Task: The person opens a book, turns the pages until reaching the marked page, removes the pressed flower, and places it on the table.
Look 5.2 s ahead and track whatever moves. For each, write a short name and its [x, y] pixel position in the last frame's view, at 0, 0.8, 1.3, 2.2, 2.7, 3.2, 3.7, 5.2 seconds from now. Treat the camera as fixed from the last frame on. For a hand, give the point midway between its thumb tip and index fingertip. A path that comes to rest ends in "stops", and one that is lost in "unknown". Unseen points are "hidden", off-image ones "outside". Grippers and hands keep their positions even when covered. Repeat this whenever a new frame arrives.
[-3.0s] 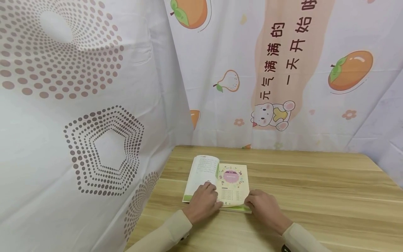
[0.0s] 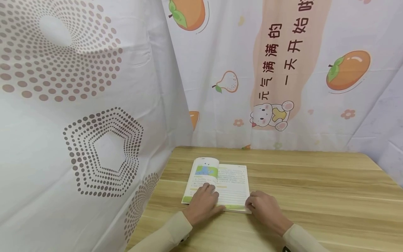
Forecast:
left hand: [218, 208] [213, 185] [209, 186] [208, 195] [212, 199] [218, 207] [214, 186] [211, 200]

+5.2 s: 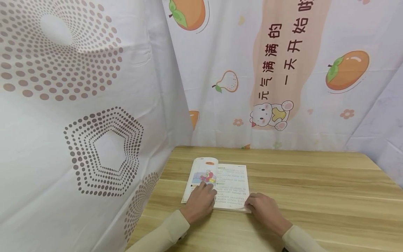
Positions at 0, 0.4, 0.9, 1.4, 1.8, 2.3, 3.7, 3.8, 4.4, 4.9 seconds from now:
left hand: [211, 199] [215, 203] [218, 207] [215, 193] [212, 184] [211, 184] [213, 199] [215, 201] [220, 204] [213, 184]
right hand: [247, 209] [247, 209] [247, 207] [245, 198] [243, 212] [244, 212] [247, 209] [247, 208] [245, 205] [244, 205]

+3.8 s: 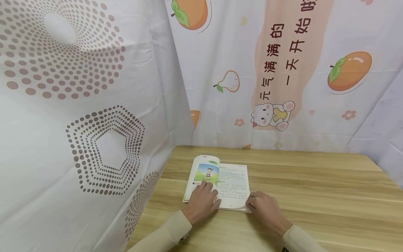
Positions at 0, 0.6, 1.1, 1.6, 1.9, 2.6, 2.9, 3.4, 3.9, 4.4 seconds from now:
left hand: [215, 200] [220, 204] [214, 184] [214, 191] [212, 196] [213, 195] [212, 194] [216, 199] [214, 199] [211, 184]
right hand: [248, 208] [246, 205] [245, 205] [245, 212] [245, 212] [249, 209] [249, 209] [249, 207] [246, 197] [245, 214]

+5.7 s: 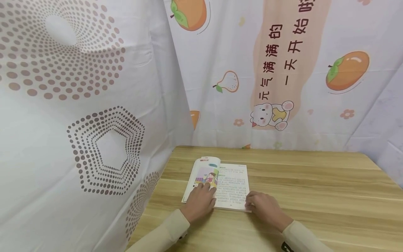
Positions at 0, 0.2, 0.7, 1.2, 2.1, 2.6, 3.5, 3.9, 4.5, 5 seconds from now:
left hand: [212, 198] [213, 198] [214, 199] [217, 201] [213, 183] [209, 190] [211, 195] [211, 196] [214, 198] [219, 204]
right hand: [248, 211] [248, 210] [251, 208] [247, 201] [245, 207] [247, 210] [247, 210] [246, 210] [247, 207] [246, 202]

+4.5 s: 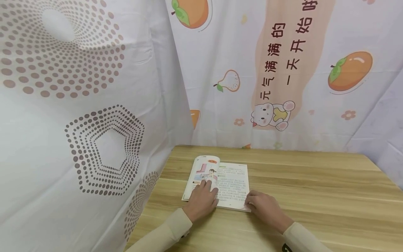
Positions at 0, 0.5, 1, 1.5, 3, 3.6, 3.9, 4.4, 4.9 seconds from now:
left hand: [214, 198] [219, 205] [214, 186] [211, 185] [219, 205] [215, 196] [212, 183] [212, 189] [211, 184]
right hand: [247, 208] [246, 203] [245, 200] [245, 211] [249, 207] [247, 200] [244, 209] stops

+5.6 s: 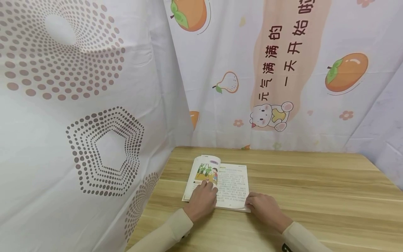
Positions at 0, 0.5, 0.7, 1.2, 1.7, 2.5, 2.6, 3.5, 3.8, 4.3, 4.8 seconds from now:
left hand: [213, 197] [218, 205] [217, 202] [213, 185] [209, 186] [212, 197] [215, 198] [215, 187] [212, 182] [211, 191] [213, 187]
right hand: [248, 209] [247, 205] [245, 201] [243, 205] [244, 211] [247, 209] [247, 208] [243, 199] [244, 211] [244, 211] [246, 208]

